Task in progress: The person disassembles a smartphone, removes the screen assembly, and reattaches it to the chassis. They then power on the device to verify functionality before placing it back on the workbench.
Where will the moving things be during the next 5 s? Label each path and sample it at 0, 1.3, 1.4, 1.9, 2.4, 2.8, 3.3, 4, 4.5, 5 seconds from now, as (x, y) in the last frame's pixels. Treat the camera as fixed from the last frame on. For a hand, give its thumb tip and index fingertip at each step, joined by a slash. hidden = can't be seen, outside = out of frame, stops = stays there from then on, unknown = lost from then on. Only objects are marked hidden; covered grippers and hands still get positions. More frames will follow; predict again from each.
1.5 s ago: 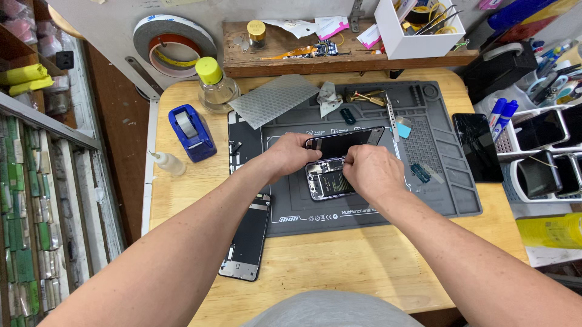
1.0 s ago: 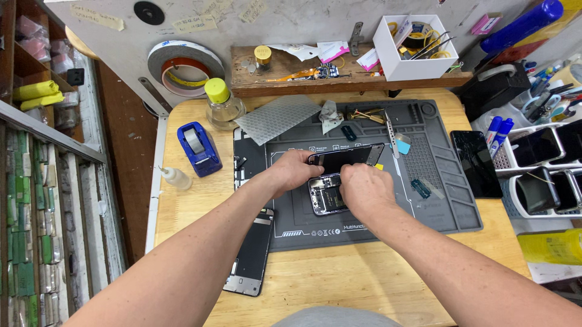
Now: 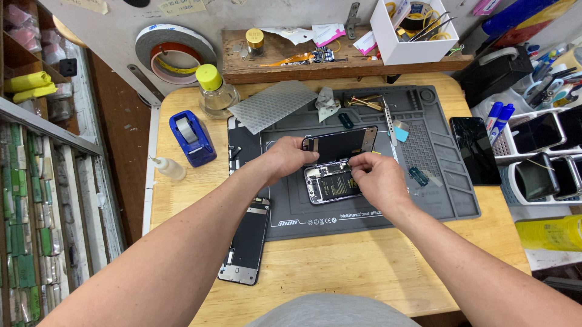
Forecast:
phone screen assembly: (340, 144) (337, 143) (337, 142) (337, 142) (331, 134) (331, 135) (356, 157) (448, 128) (436, 125) (445, 122)
bubble wrap sleeve: (272, 105) (272, 105) (272, 105) (272, 105) (272, 105) (272, 105) (272, 105) (272, 105) (277, 106) (356, 142)
left hand: (318, 157)/(320, 158) (316, 156)/(320, 156) (318, 155)/(320, 157) (316, 156)/(319, 156) (313, 147)/(316, 146) (314, 146)/(317, 144) (330, 144)/(331, 145) (301, 144)/(298, 147) (259, 116)/(249, 121) (321, 152)/(313, 153)
right hand: (353, 168)/(351, 162) (355, 176)/(356, 137) (354, 176)/(355, 137) (353, 176)/(356, 136) (355, 175)/(358, 140) (354, 175)/(356, 138) (378, 160)/(375, 146) (431, 147)/(458, 114) (419, 145)/(446, 114) (408, 117)/(388, 121)

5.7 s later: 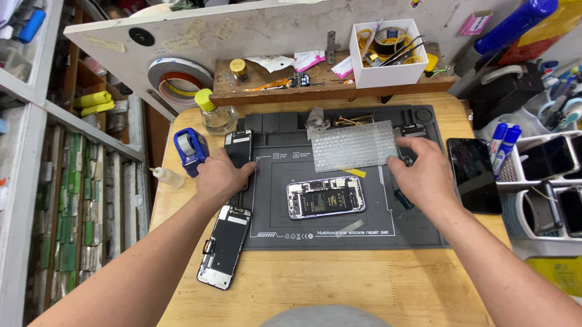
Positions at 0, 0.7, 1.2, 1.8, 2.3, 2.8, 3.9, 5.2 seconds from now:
phone screen assembly: (239, 154) (241, 153) (242, 151) (230, 154) (300, 156) (304, 163) (299, 160) (315, 146)
bubble wrap sleeve: (354, 146) (342, 147) (334, 139) (265, 121) stops
left hand: (253, 168)/(222, 158) (257, 160)/(224, 147) (253, 158)/(223, 139) (204, 142)/(241, 138) (274, 141)/(301, 145) (278, 149)/(298, 144) (297, 161)/(311, 169) (294, 168)/(299, 162)
right hand: (391, 159)/(400, 142) (368, 164)/(383, 118) (370, 149)/(376, 151) (316, 147)/(318, 141) (323, 157)/(315, 161) (328, 161)/(320, 165) (324, 154)/(322, 145) (320, 160)/(318, 139)

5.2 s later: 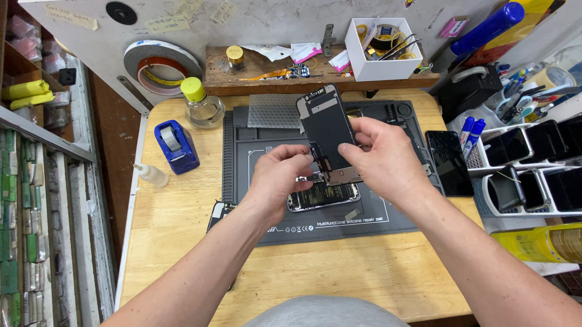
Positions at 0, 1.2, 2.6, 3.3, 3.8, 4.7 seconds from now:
phone screen assembly: (330, 136) (333, 148) (310, 160) (321, 164) stops
left hand: (307, 159)/(309, 153) (315, 166)/(309, 154) (297, 168)/(295, 146) (300, 173)/(303, 164) stops
right hand: (342, 148)/(335, 129) (340, 156)/(337, 142) (329, 158)/(322, 150) (332, 194)/(321, 176) (338, 197)/(320, 180) (340, 195)/(324, 177)

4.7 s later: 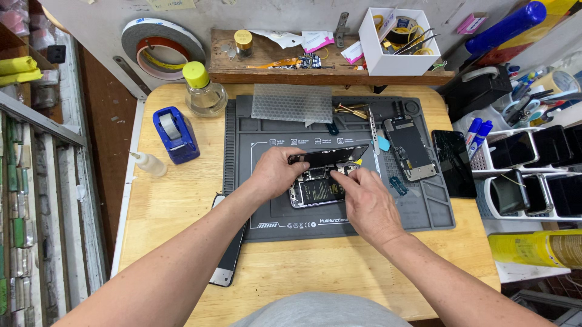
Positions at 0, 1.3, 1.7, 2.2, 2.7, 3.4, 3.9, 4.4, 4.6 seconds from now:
right hand: (351, 192)/(334, 173) (348, 192)/(329, 176) (350, 191)/(328, 175) (353, 187)/(328, 176) (342, 189)/(336, 185) (342, 197)/(325, 175) stops

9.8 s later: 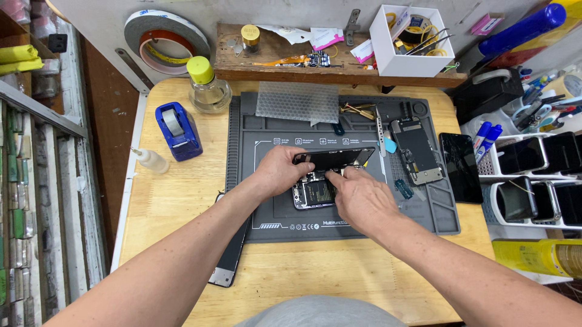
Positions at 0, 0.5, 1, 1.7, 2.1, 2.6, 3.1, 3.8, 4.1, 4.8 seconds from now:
opened smartphone chassis: (319, 192) (319, 192) (319, 192) (319, 192) (335, 199) (336, 167) (344, 163) (344, 164) (347, 167) (339, 163)
phone screen assembly: (334, 158) (334, 157) (333, 156) (343, 182) (334, 189) (337, 164) (343, 161) (343, 162) (346, 164) (338, 161)
left hand: (312, 168)/(315, 162) (313, 165)/(315, 166) (311, 166)/(314, 165) (327, 205)/(324, 175) (323, 212)/(325, 172) (293, 152)/(307, 159) (300, 133)/(364, 149) (305, 132)/(375, 153) (308, 132)/(378, 155) (302, 128)/(367, 152)
right hand: (341, 193)/(331, 173) (336, 177)/(340, 180) (332, 175)/(341, 180) (401, 181)/(403, 191) (354, 208)/(330, 160) (336, 192)/(353, 145) (363, 143)/(359, 117) (369, 153)/(363, 132) (371, 154)/(364, 133) (365, 150)/(360, 131)

